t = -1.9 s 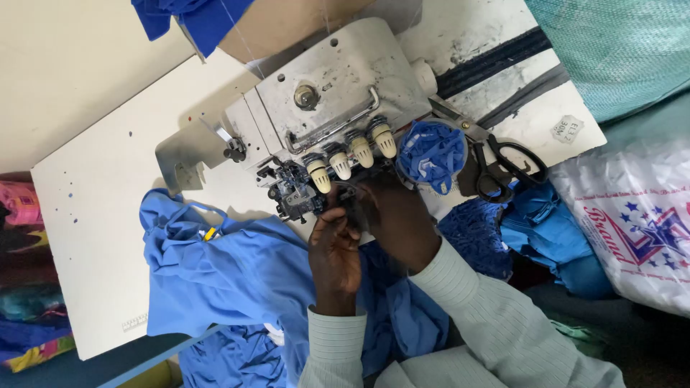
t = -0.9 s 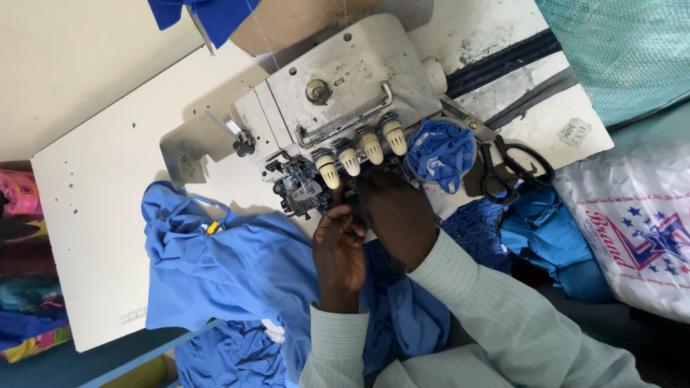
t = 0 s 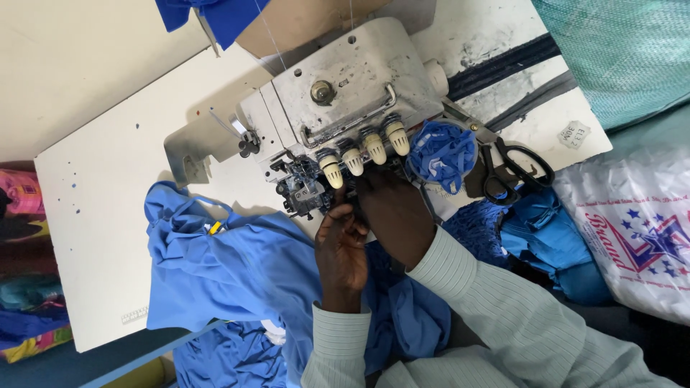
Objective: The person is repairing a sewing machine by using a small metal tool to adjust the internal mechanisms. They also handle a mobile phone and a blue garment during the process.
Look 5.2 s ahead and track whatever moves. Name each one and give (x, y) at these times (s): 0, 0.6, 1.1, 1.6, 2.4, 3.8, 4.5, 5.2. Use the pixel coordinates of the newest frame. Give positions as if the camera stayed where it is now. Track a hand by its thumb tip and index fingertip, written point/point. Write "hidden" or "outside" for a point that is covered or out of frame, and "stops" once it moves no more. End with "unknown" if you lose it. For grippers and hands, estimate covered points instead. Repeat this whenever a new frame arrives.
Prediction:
small metal tweezers: hidden hidden hidden (358, 203) (361, 232) (374, 228) (374, 227) (375, 212)
left hand: (347, 214)/(349, 208) (346, 215)/(350, 208) (347, 215)/(350, 208) (340, 240)/(341, 229) (342, 240)/(336, 221) (352, 226)/(354, 221) (353, 227)/(357, 221) (333, 240)/(328, 228)
right hand: (358, 198)/(352, 186) (359, 200)/(354, 189) (360, 201)/(356, 192) (374, 213)/(369, 208) (378, 242)/(362, 231) (387, 236)/(376, 220) (385, 240)/(375, 222) (390, 224)/(375, 211)

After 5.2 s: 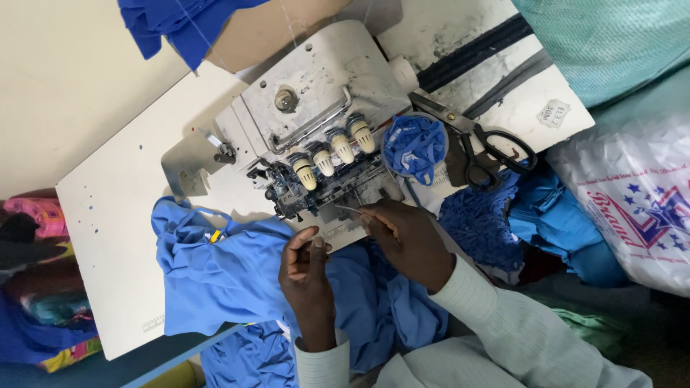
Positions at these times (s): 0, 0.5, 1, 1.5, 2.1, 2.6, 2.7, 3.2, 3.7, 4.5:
small metal tweezers: (353, 210) (341, 203) (336, 196) (337, 192) hidden hidden hidden hidden hidden hidden
left hand: (318, 240)/(314, 229) (331, 236)/(330, 227) (335, 226)/(331, 216) (337, 231)/(335, 222) (336, 230)/(335, 223) (338, 231)/(337, 223) (339, 231)/(337, 223) (338, 232)/(336, 223) (339, 231)/(337, 222) (343, 227)/(340, 220)
right hand: (366, 220)/(354, 209) (350, 206)/(340, 202) (342, 200)/(337, 196) (341, 198)/(338, 193) (350, 195)/(347, 187) (342, 199)/(342, 196) (344, 198)/(339, 195) stops

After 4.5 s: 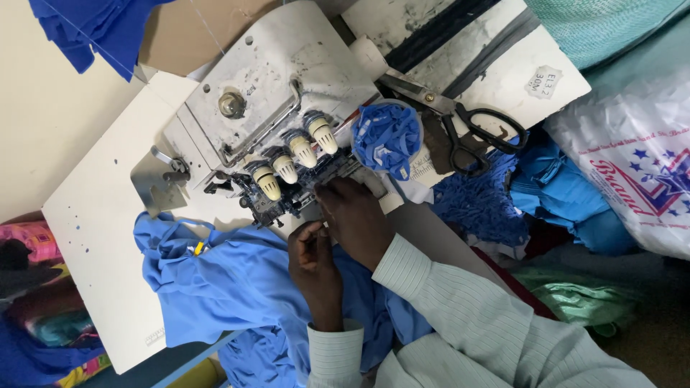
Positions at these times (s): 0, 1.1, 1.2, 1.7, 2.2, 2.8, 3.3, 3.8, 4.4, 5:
right hand: (314, 206)/(311, 193) (315, 243)/(312, 186) (311, 238)/(311, 183) (311, 213)/(312, 178) (314, 222)/(315, 180) (314, 232)/(317, 182) (311, 241)/(316, 184) (311, 221)/(312, 187) (312, 210)/(311, 188) (305, 218)/(298, 197)

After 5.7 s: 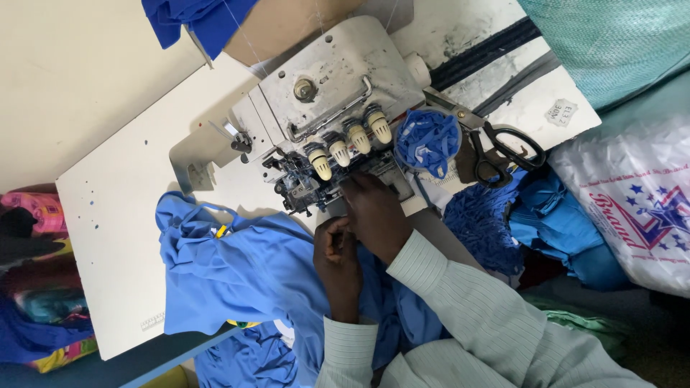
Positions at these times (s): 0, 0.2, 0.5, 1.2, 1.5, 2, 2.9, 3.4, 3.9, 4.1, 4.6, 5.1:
small metal tweezers: (339, 193) (340, 194) (343, 202) (372, 196) (384, 195) (371, 207) (357, 242) (365, 241) (357, 243) (357, 242) (362, 249) (361, 253)
black keypad mobile phone: hidden hidden hidden hidden hidden hidden hidden hidden hidden (509, 114) (428, 250) (427, 252)
left hand: (346, 229)/(345, 221) (347, 229)/(345, 220) (346, 230)/(346, 222) (344, 226)/(342, 219) (340, 223)/(339, 214) (349, 231)/(352, 220) (336, 231)/(344, 234) (347, 230)/(356, 234) (341, 228)/(349, 232) (339, 224)/(348, 231) (346, 230)/(351, 234) (345, 234)/(351, 239)
right hand: (337, 207)/(330, 184) (342, 215)/(335, 189) (346, 213)/(343, 211) (382, 204)/(374, 191) (398, 208)/(391, 197) (385, 221)/(379, 210) outside unknown

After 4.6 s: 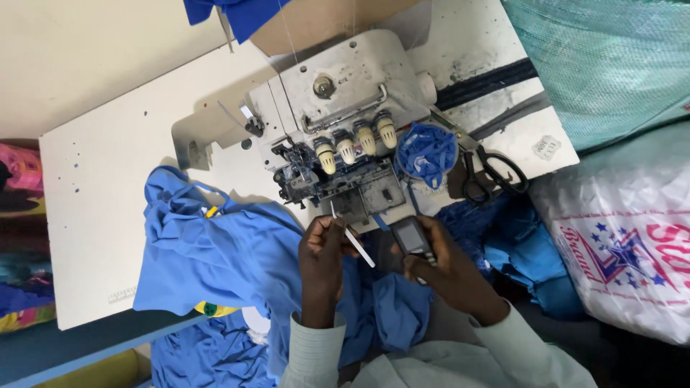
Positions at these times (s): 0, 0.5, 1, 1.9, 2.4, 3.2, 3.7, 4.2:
black keypad mobile phone: (415, 248) (412, 251) (408, 253) (411, 246) (402, 245) (394, 250) stops
right hand: (408, 258)/(407, 219) (406, 262)/(400, 228) (402, 266)/(401, 230) (402, 261)/(400, 237) (395, 276)/(398, 231) (395, 258)/(386, 237) stops

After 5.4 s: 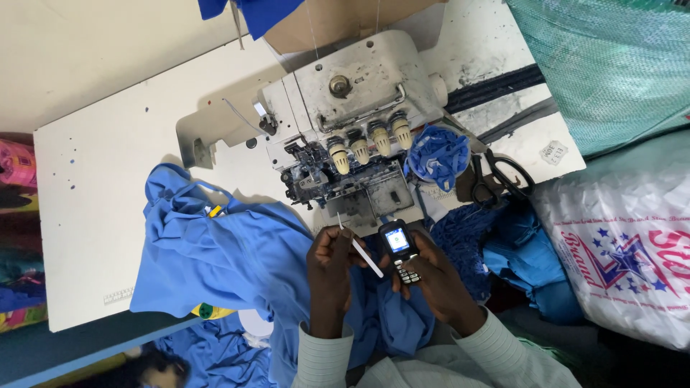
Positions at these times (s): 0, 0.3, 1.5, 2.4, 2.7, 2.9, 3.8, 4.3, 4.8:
small metal tweezers: (360, 250) (360, 251) (356, 242) (359, 238) (359, 240) (357, 245) (351, 249) (341, 256) (340, 258)
black keypad mobile phone: (401, 251) (432, 247) hidden (518, 113) stops
left hand: (347, 230)/(355, 237) (346, 230)/(354, 237) (343, 227)/(353, 231) (357, 240)/(360, 238) (340, 237)/(341, 228) (343, 236)/(348, 233) (326, 240)/(334, 241) (313, 251)/(320, 251) (310, 250)/(319, 251)
right hand: (400, 258)/(388, 237) (438, 248)/(428, 234) (433, 219)/(433, 211) (367, 248)/(365, 256) (368, 248)/(364, 255) (369, 251)/(361, 258) (365, 253)/(347, 249) (351, 256)/(336, 259) (348, 258)/(347, 277)

